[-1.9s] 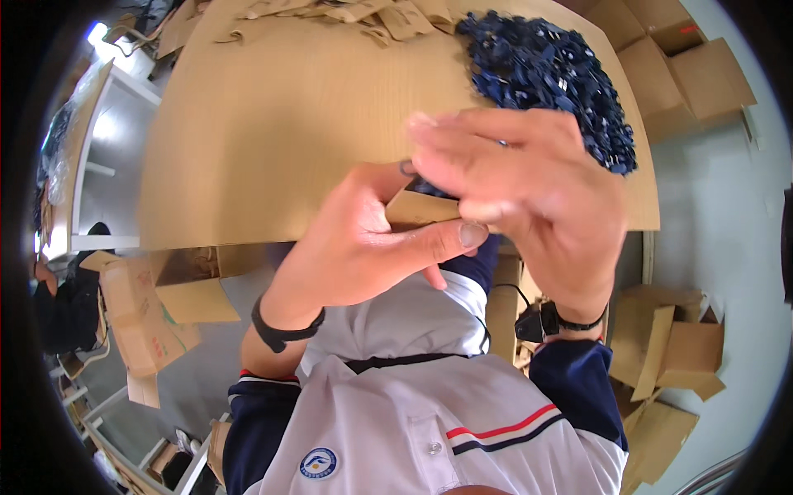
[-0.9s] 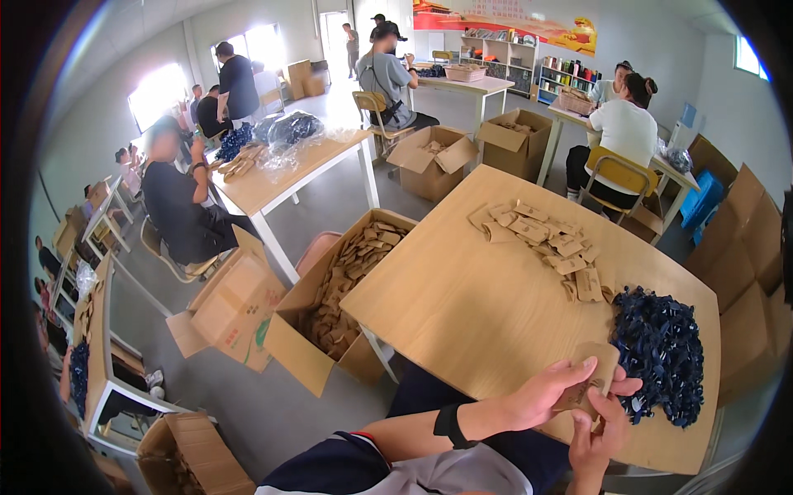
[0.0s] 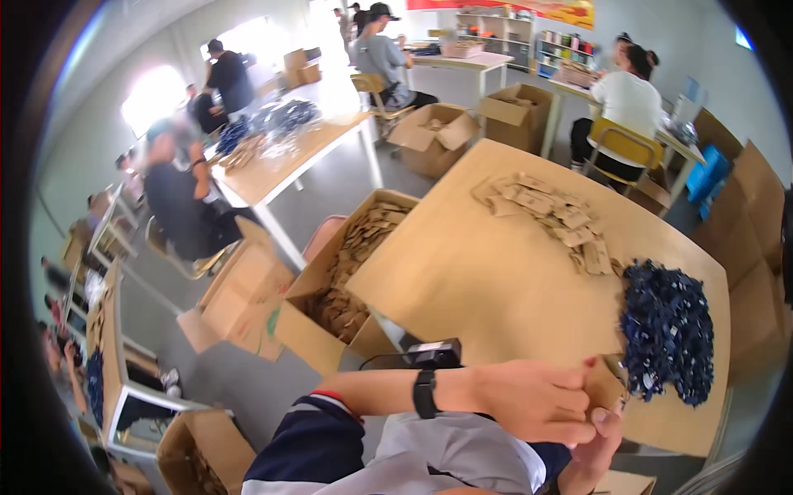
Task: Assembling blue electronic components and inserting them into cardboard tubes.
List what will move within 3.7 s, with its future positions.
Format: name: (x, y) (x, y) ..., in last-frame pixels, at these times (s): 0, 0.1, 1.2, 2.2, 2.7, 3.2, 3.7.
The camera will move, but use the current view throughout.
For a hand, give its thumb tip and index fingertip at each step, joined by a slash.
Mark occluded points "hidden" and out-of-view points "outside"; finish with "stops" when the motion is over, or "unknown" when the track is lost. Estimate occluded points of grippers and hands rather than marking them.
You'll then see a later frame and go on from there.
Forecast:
brown cardboard sleeve: (603, 386) (603, 389) (595, 397) (610, 383) (606, 352) (570, 452) (550, 462)
left hand: (566, 429)/(584, 429) (575, 417)/(592, 412) (586, 403)/(601, 347) (601, 387)/(617, 362) (581, 361)/(595, 353) (574, 437)/(574, 436) (535, 467)/(556, 461)
right hand: (610, 408)/(593, 358) (599, 414)/(581, 374) (556, 415)/(572, 390) (609, 395)/(612, 390) (593, 383)/(609, 374) (559, 444)/(581, 424) outside/(531, 478)

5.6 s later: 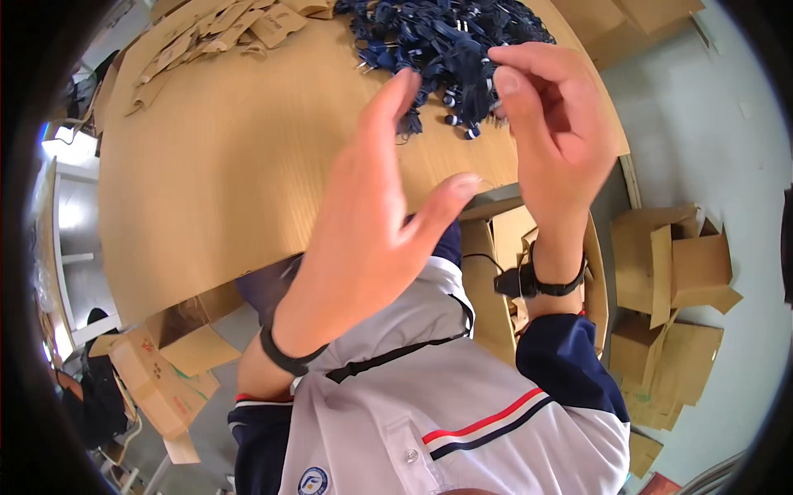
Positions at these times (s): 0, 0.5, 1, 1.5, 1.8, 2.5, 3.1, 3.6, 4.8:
coiled blue earphones: (501, 105) (414, 196) (401, 146) (374, 122) (390, 125) (512, 22) outside (431, 217) hidden
brown cardboard sleeve: hidden hidden hidden hidden hidden hidden outside (358, 181) (276, 170)
left hand: (439, 166)/(408, 87) (371, 163)/(385, 151) (371, 147)/(349, 125) (349, 154)/(336, 143) (356, 155)/(347, 152) (302, 17)/(287, 2) (293, 18)/outside (385, 206)/(377, 155) (257, 143)/(331, 126)
right hand: (509, 75)/(509, 53) (460, 223)/(473, 103) (389, 169)/(388, 119) (372, 155)/(373, 89) (387, 147)/(379, 108) (482, 19)/outside outside (482, 171)/(395, 70) (344, 212)/(328, 145)

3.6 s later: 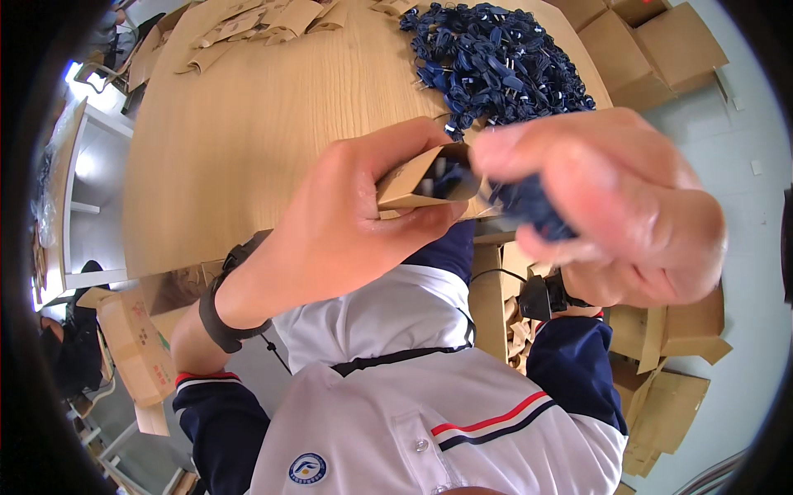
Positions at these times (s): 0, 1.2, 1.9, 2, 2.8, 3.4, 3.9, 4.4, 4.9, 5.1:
brown cardboard sleeve: (424, 179) (346, 155) (394, 118) (393, 117) (417, 191) (432, 175) (454, 187) (409, 178) (428, 125) (416, 151)
left hand: (443, 204)/(443, 162) (340, 126)/(401, 130) (373, 160)/(382, 111) (374, 163)/(389, 120) (390, 212)/(383, 192) (415, 206)/(404, 102) (407, 211)/(456, 180) (383, 153)/(385, 150) (397, 158)/(404, 126) (391, 177)/(404, 148)
right hand: (545, 181)/(538, 110) (403, 204)/(404, 144) (436, 156)/(442, 131) (465, 158)/(446, 127) (372, 235)/(365, 196) (386, 226)/(389, 168) (442, 192)/(432, 126) (428, 206)/(430, 183) (401, 186)/(424, 154) (442, 196)/(455, 162)

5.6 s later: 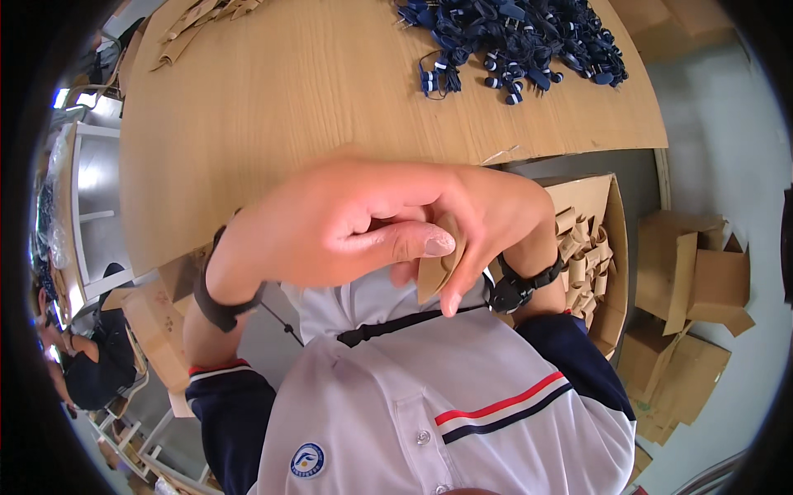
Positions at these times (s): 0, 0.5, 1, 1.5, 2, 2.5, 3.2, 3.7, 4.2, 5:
brown cardboard sleeve: (439, 260) (462, 209) hidden hidden hidden hidden hidden hidden hidden hidden
coiled blue earphones: hidden hidden hidden hidden (455, 58) outside (410, 92) (369, 124) (349, 102) (345, 93)
left hand: (434, 218)/(447, 219) (521, 235)/(455, 164) (437, 241)/(408, 93) (333, 216)/(309, 135) (363, 206)/(377, 141) (384, 29)/outside (414, 108)/(412, 71) (401, 127)/(382, 87) (376, 105)/(362, 115) (363, 95)/(367, 73)
right hand: (439, 303)/(396, 258) (502, 255)/(436, 265) (573, 215)/(582, 204) (570, 254)/(585, 242) (477, 42)/(476, 25) outside (418, 125)/(434, 105) (393, 153)/(392, 93) (377, 143)/(391, 100) (400, 152)/(396, 125)

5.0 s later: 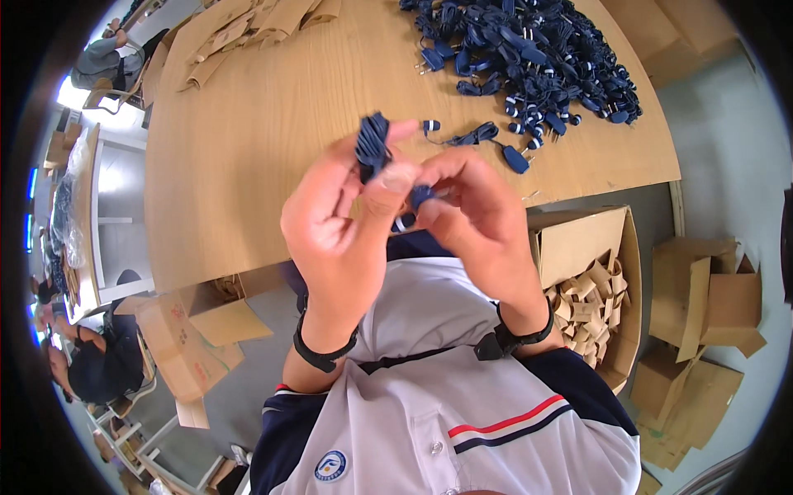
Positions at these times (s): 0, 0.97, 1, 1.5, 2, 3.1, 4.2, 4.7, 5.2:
coiled blue earphones: (375, 148) (494, 92) (499, 89) outside (408, 273) hidden hidden hidden hidden
brown cardboard sleeve: hidden hidden hidden (336, 102) (401, 236) (401, 222) (395, 116) (387, 215) (408, 175)
left hand: (395, 157)/(397, 129) (305, 17)/(287, 3) (302, 19)/(287, 5) (356, 107)/(366, 71) (461, 259)/(455, 208) (434, 239)/(441, 218) (340, 273)/(358, 144) (390, 262)/(356, 216) (332, 175)/(338, 158)
right hand: (426, 206)/(423, 180) (494, 101)/(502, 65) (498, 94)/(507, 56) outside (495, 206)/(451, 183) (433, 223)/(404, 208) (410, 239)/(416, 214) (372, 281)/(311, 191) (338, 216)/(345, 170)

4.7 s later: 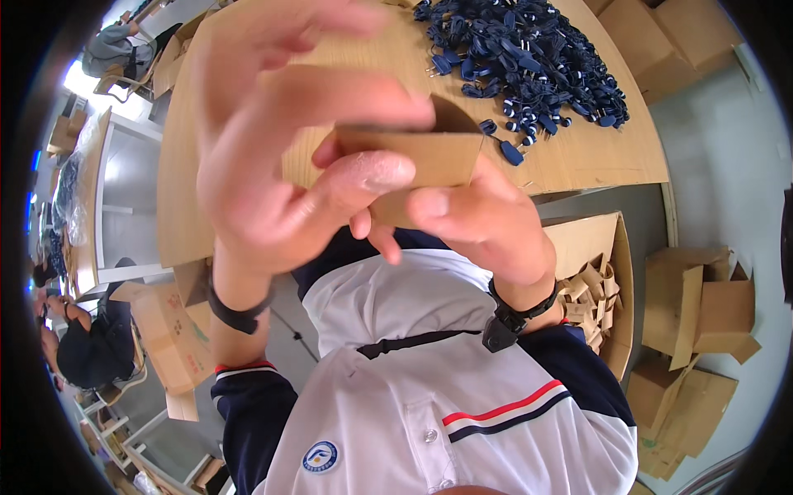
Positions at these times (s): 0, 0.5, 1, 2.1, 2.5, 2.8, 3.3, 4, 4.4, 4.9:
brown cardboard sleeve: (415, 155) (426, 140) (430, 144) (439, 122) (425, 89) (421, 167) (454, 293) (650, 228) hidden hidden
blue earphones with two-pin plug: (498, 139) (498, 139) (498, 139) (498, 139) (498, 139) (498, 139) (498, 139) (498, 139) (498, 139) (459, 142)
left hand: (418, 180)/(388, 160) (371, 130)/(372, 124) (385, 191)/(362, 118) (438, 142)/(433, 119) (421, 131)/(430, 95) (389, 173)/(409, 154) (461, 266)/(468, 266) (492, 75)/(496, 15) outside (420, 110)/(427, 65)
right hand: (401, 201)/(354, 140) (365, 174)/(372, 139) (392, 197)/(376, 164) (458, 137)/(445, 129) (456, 130)/(456, 108) (438, 166)/(426, 132) (460, 329)/(433, 293) (644, 216)/(652, 202) (607, 228)/(618, 210) (490, 169)/(496, 148)

